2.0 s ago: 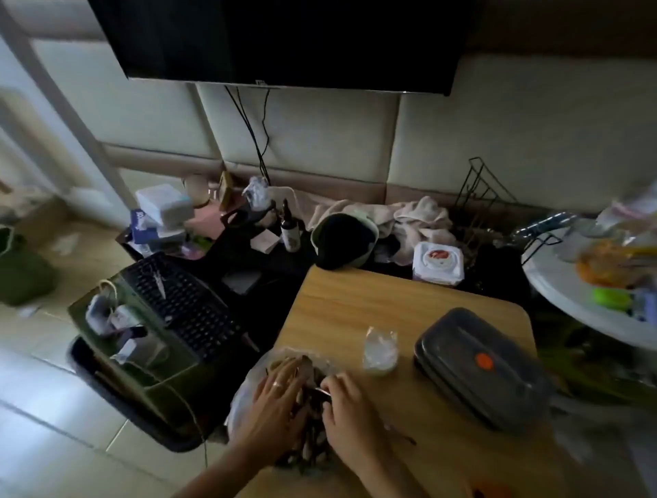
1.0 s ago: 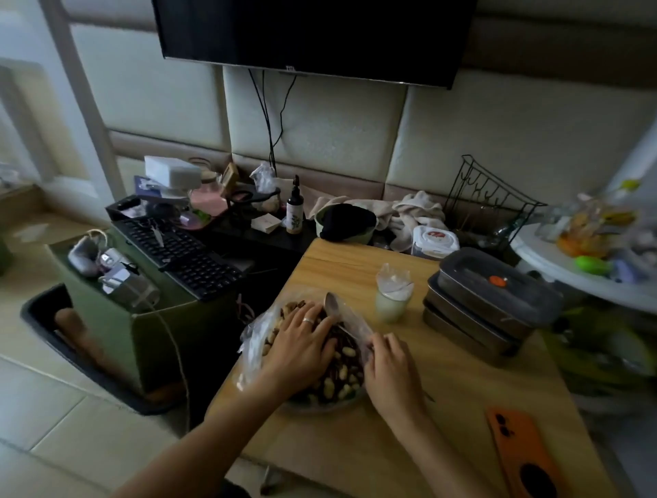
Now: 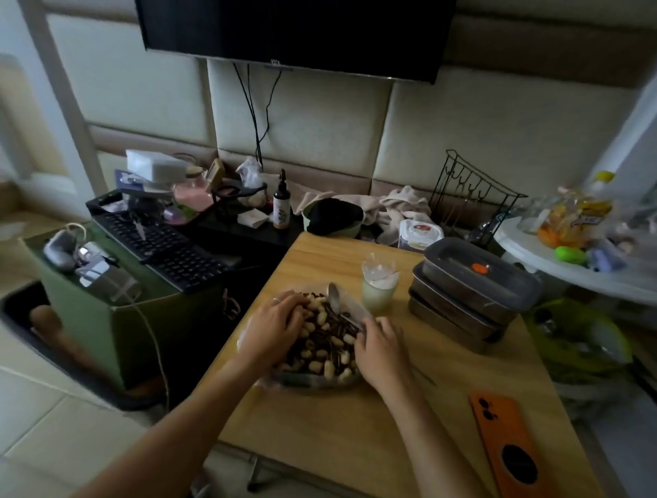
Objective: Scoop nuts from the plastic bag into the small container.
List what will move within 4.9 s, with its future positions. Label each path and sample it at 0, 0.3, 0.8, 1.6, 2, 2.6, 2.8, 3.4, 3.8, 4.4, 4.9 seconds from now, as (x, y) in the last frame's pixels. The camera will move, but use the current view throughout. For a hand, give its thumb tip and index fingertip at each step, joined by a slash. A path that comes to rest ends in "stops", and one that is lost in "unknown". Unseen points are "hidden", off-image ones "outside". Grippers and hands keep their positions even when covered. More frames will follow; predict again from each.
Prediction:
small clear zip bag: hidden hidden (379, 268) (329, 304) (324, 307) (327, 311) (329, 313) (316, 314) (314, 323) (307, 312) (309, 318)
left hand: (299, 305)/(306, 298) (303, 302)/(309, 294) (303, 297)/(306, 291) (318, 291)/(315, 280) (307, 292)/(305, 280) (317, 303)/(321, 309) (320, 307)/(321, 315) (314, 305)/(313, 319) (313, 297)/(311, 299) (322, 320)/(319, 296) (327, 333)/(320, 303)
right hand: (361, 327)/(362, 316) (358, 327)/(360, 318) (378, 291)/(371, 287) (342, 296)/(340, 300) (341, 309)/(342, 307) (335, 308)/(343, 311) (336, 309)/(340, 307) (322, 316)/(313, 307) (314, 323)/(309, 318) (321, 315)/(320, 309) (314, 315)/(308, 303)

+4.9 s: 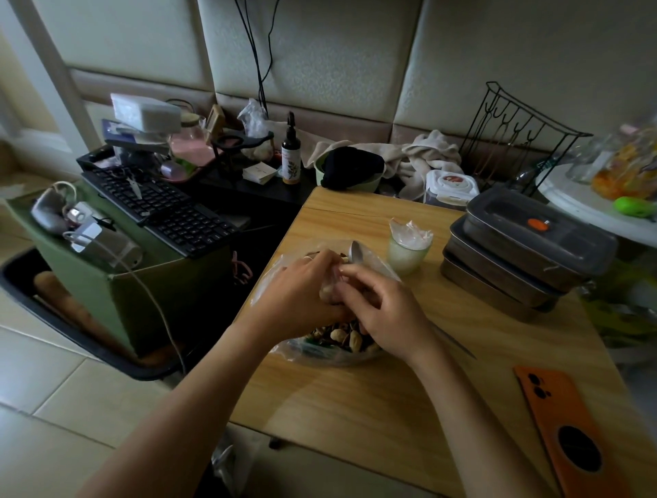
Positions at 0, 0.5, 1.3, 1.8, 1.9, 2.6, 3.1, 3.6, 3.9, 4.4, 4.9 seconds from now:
long metal spoon: (404, 302) (409, 313) (418, 281) (413, 280) (424, 278) (397, 288) (369, 280) (375, 275) (382, 278) (422, 272) (413, 245)
small clear zip bag: (332, 286) (321, 284) (328, 293) (314, 287) (314, 289) (319, 288) (321, 291) (321, 290) (321, 290) (320, 288) (328, 272)
left hand: (354, 303)/(343, 268) (341, 290)/(327, 273) (344, 304)/(330, 284) (327, 292)/(313, 274) (330, 296)/(315, 277) (324, 290)/(309, 276) (329, 297)/(310, 267) (331, 303)/(312, 274) (330, 304)/(311, 281) (335, 308)/(310, 279) (336, 285)/(310, 258)
right hand: (339, 283)/(331, 269) (417, 332)/(426, 327) (430, 258)/(419, 270) (433, 261)/(415, 261) (456, 250)/(436, 260) (408, 273)/(400, 278) (379, 271)/(376, 274) (401, 265)/(387, 270) (409, 259)/(391, 270) (456, 252)/(428, 263) (447, 217)/(430, 233)

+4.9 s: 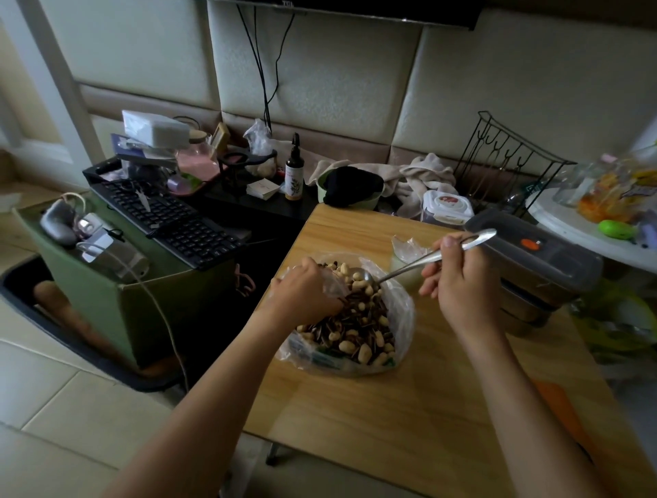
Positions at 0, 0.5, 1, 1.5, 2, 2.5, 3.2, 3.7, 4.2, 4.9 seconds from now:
long metal spoon: (422, 262) (438, 253) (408, 242) (401, 236) (402, 234) (405, 229) (398, 233) (397, 235) (418, 252) (365, 265)
small clear zip bag: (334, 285) (334, 288) (338, 285) (341, 278) (344, 279) (345, 277) (344, 274) (345, 276) (314, 269) (316, 286)
left hand: (342, 298)/(317, 272) (336, 294)/(327, 291) (358, 294)/(334, 283) (359, 280)/(335, 271) (357, 275)/(336, 269) (355, 275)/(339, 266) (361, 272)/(331, 232) (363, 277)/(325, 235) (324, 264)/(312, 264) (321, 287)/(310, 289)
right hand: (448, 236)/(433, 251) (477, 223)/(453, 239) (431, 214)/(414, 227) (426, 214)/(413, 219) (428, 215)/(415, 218) (435, 211)/(419, 216) (423, 213)/(406, 219) (425, 214)/(410, 218) (444, 219)/(429, 237) (370, 247)/(367, 258)

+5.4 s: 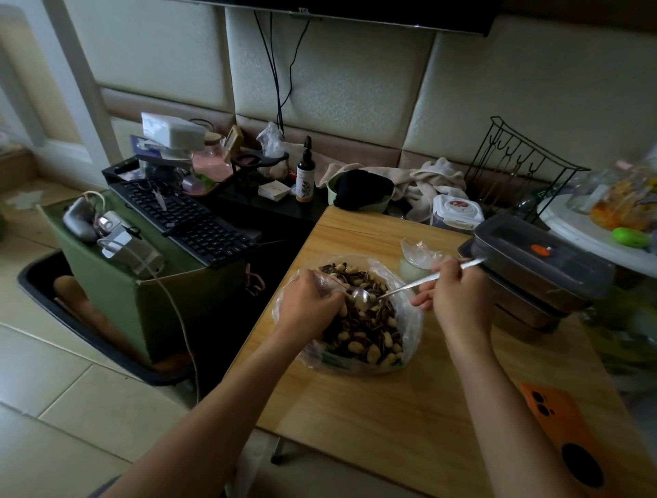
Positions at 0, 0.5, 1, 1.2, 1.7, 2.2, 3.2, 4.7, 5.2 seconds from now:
long metal spoon: (416, 284) (441, 273) (433, 247) (414, 239) (406, 241) (409, 241) (408, 307) hidden hidden
small clear zip bag: (330, 287) (337, 287) (349, 281) (352, 277) (351, 275) (352, 276) (349, 285) (361, 289) (365, 284)
left hand: (338, 288)/(323, 285) (348, 295)/(329, 287) (365, 284)/(347, 276) (373, 279)/(352, 275) (374, 272)/(350, 265) (372, 275)/(350, 266) (369, 287)/(355, 274) (385, 303)/(353, 248) (382, 299)/(370, 286)
right hand: (450, 258)/(432, 273) (485, 245)/(460, 258) (481, 213)/(458, 225) (441, 211)/(426, 218) (434, 217)/(422, 220) (438, 218)/(423, 221) (412, 307)/(406, 321) (388, 277)/(382, 280) (404, 269)/(391, 256)

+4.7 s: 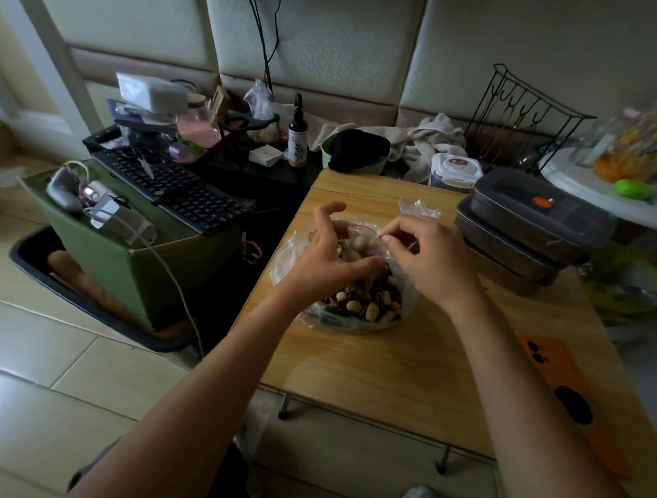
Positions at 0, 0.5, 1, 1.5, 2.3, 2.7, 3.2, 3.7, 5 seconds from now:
small clear zip bag: (358, 247) (363, 242) (363, 249) (367, 256) (366, 261) (372, 258) (363, 256) (366, 256) (370, 250)
left hand: (383, 260)/(348, 206) (379, 257)/(368, 245) (380, 266)/(369, 243) (382, 273)/(373, 248) (387, 280)/(380, 251) (387, 265)/(384, 245) (376, 254)/(375, 250) (377, 249)/(378, 249) (378, 240)/(380, 241)
right hand: (385, 234)/(379, 237) (402, 225)/(388, 212) (395, 233)/(379, 226) (386, 242)/(386, 248) (378, 243)/(373, 244) (392, 242)/(374, 234) (384, 255)/(383, 255) (386, 253)/(389, 239) (394, 230)/(389, 237)

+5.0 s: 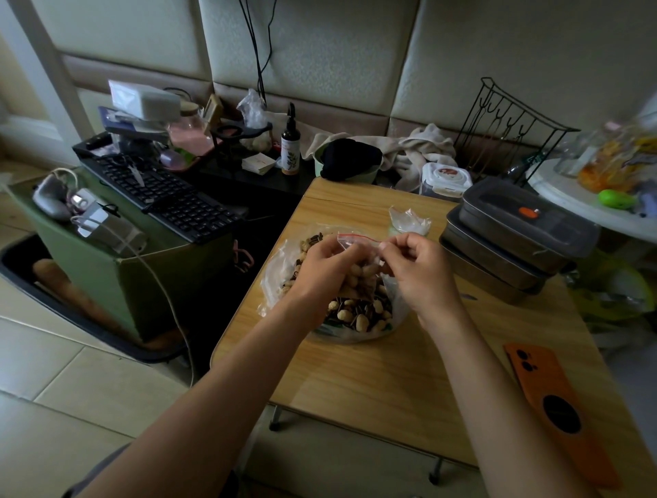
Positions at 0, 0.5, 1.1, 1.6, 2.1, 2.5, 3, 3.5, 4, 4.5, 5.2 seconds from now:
small clear zip bag: (360, 260) (359, 262) (368, 264) (365, 269) (362, 273) (357, 274) (356, 276) (355, 275) (357, 275) stops
left hand: (368, 249)/(371, 251) (367, 248)/(368, 248) (365, 241)/(374, 246) (364, 242)/(370, 243) (358, 248)/(355, 249) (362, 257)/(358, 255) (358, 256)/(353, 256) (348, 254)/(348, 254) (356, 258)/(353, 257) (361, 258)/(359, 255) (360, 263)/(362, 262)
right hand: (384, 240)/(379, 246) (379, 245)/(376, 249) (389, 238)/(389, 247) (376, 248)/(380, 251) (379, 250)/(379, 257) (369, 258)/(368, 259) (368, 261)/(368, 261) (366, 259)/(368, 261) (367, 259)/(372, 265) (372, 263)/(373, 266) (371, 268)/(373, 270)

